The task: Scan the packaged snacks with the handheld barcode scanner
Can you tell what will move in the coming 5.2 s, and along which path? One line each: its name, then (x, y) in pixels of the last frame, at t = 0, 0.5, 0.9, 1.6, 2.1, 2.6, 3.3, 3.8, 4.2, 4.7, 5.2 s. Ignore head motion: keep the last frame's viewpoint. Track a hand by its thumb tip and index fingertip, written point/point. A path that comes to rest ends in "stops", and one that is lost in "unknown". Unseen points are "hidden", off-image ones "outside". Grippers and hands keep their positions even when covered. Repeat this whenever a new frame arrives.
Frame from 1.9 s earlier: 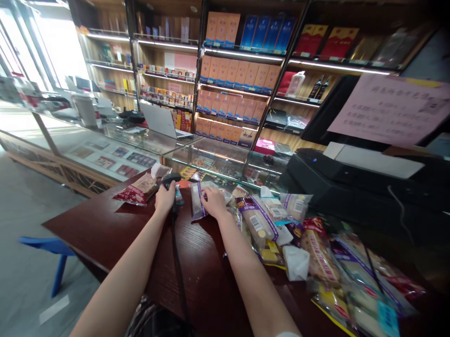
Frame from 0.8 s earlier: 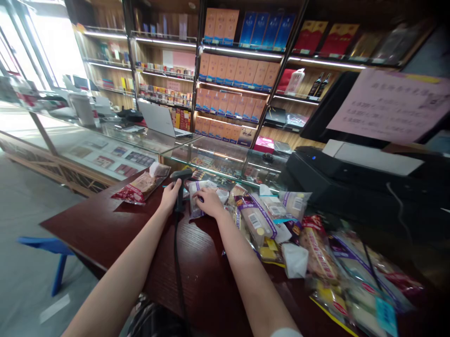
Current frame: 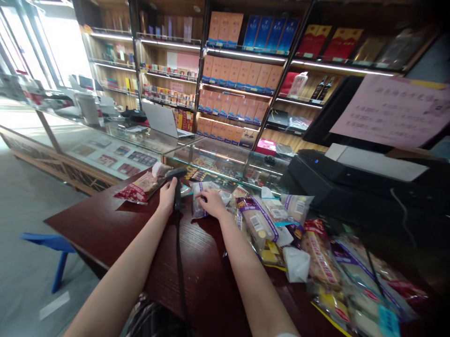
black handheld barcode scanner: (176, 181) (185, 185) (179, 181) (180, 182) (190, 186) (190, 185) (190, 186) (193, 188) stops
small clear snack packet with teal ends: (186, 191) (200, 188) (206, 182) (216, 175) (228, 175) (229, 175) (228, 175) (227, 175) (223, 175) (219, 177) (219, 177)
left hand: (177, 176)/(180, 184) (183, 177)/(191, 184) (176, 173)/(187, 180) (181, 176)/(186, 181) (193, 181)/(194, 187) (191, 180)/(197, 188) (192, 181)/(198, 189) (195, 183)/(200, 191) (197, 183)/(203, 191) stops
right hand: (200, 199)/(196, 199) (200, 190)/(201, 183) (214, 184)/(216, 180) (225, 183)/(228, 179) (230, 184)/(227, 177) (230, 185)/(230, 176) (230, 185)/(229, 177) (230, 185)/(228, 177) (226, 184)/(226, 176) stops

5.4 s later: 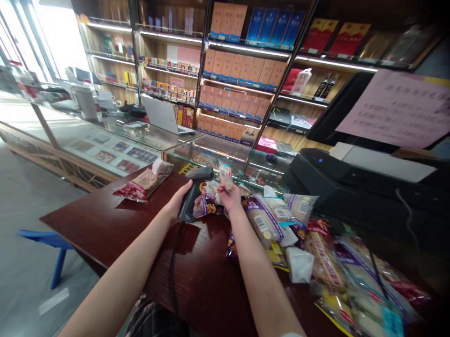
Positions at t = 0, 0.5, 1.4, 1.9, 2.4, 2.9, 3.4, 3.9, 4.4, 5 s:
black handheld barcode scanner: (194, 187) (196, 187) (194, 188) (188, 188) (192, 193) (190, 191) (187, 191) (168, 183) (147, 185) (120, 188)
small clear snack packet with teal ends: (225, 176) (225, 176) (225, 176) (225, 175) (221, 176) (221, 176) (224, 174) (234, 188) (231, 208) (231, 208)
small white wrapped cake: (162, 168) (162, 168) (162, 168) (162, 168) (162, 168) (162, 168) (162, 168) (162, 168) (162, 168) (182, 167)
left hand: (194, 180)/(206, 190) (201, 183)/(202, 185) (201, 188)/(197, 187) (194, 182)/(195, 186) (201, 187)/(200, 192) (200, 185)/(200, 192) (195, 184)/(197, 189) (177, 174)/(174, 174) unknown
right hand: (226, 182)/(225, 175) (226, 183)/(225, 175) (227, 181)/(227, 180) (227, 180)/(227, 177) (226, 178)/(224, 177) (225, 179)/(224, 177) (235, 177)/(235, 174) (234, 182)/(235, 176) (166, 177)/(168, 158) (178, 164)/(183, 164)

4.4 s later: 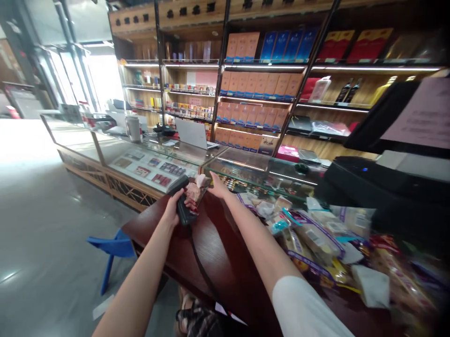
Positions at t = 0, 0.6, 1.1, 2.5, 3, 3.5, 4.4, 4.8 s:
black handheld barcode scanner: (201, 199) (179, 201) (203, 201) (230, 210) (229, 209) (226, 207) (178, 197) (177, 197)
small white wrapped cake: (202, 182) (221, 180) (249, 192) (246, 190) (246, 190) (246, 189) (257, 194) (257, 194)
right hand: (208, 190)/(208, 173) (218, 178)/(221, 178) (251, 188)/(249, 186) (248, 190)/(248, 186) (248, 190)/(247, 186) (247, 190)/(245, 183) (213, 208)/(207, 192) (190, 205)/(187, 190)

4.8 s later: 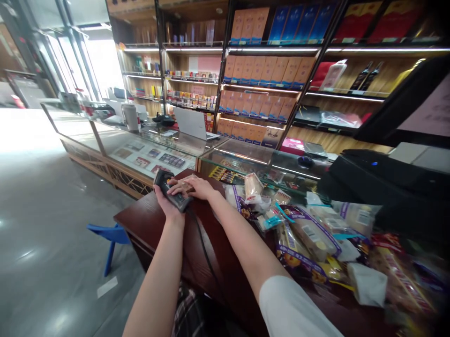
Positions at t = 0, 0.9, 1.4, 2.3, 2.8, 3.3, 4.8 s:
black handheld barcode scanner: (169, 188) (207, 195) (215, 204) (215, 201) (216, 201) (220, 198) (294, 220)
red and clear snack bag: (186, 183) (246, 190) (257, 191) (254, 191) (251, 192) (253, 211) (254, 210)
left hand: (154, 184)/(167, 178) (207, 185)/(217, 189) (220, 193)/(226, 198) (220, 191)/(225, 197) (219, 190)/(225, 196) (217, 192)/(225, 189) (248, 203)/(239, 191)
right hand: (185, 196)/(182, 181) (248, 185)/(247, 185) (259, 185)/(254, 183) (256, 185)/(251, 184) (252, 185)/(248, 184) (248, 190)/(248, 181) (293, 218)/(283, 212)

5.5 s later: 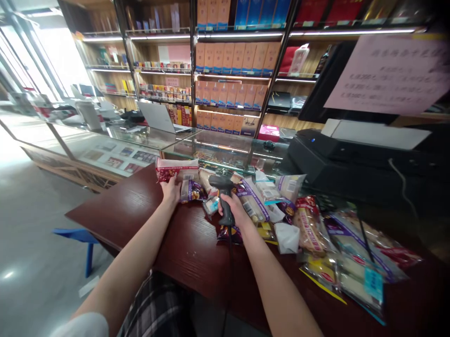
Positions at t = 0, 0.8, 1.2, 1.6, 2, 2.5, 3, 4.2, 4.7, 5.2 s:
red and clear snack bag: hidden (167, 170) (145, 179) (144, 187) (140, 188) (128, 188) stops
purple-striped bread bag: (192, 191) (192, 191) (192, 191) (192, 191) (192, 191) (191, 183) (182, 172) (193, 170) stops
right hand: (220, 194)/(216, 194) (220, 194)/(220, 195) (221, 194)/(219, 196) (221, 194)/(219, 196) (221, 194)/(220, 196) (221, 193)/(219, 196) (225, 191)/(222, 194) (227, 191)/(223, 195) stops

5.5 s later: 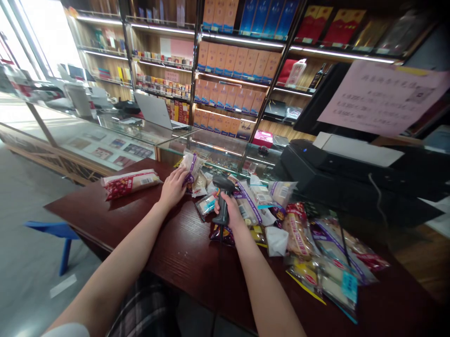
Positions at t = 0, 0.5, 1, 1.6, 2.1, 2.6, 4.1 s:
small white wrapped cake: (199, 184) (199, 184) (199, 184) (189, 178) (194, 181) (190, 178) (178, 177)
purple-striped bread bag: (190, 169) (163, 171) (145, 174) (153, 175) stops
left hand: (187, 183)/(190, 173) (165, 176)/(167, 168) (173, 183)/(168, 180) (186, 186)/(187, 180) (192, 190)/(188, 182) (188, 189)/(185, 180) (182, 187)/(180, 175)

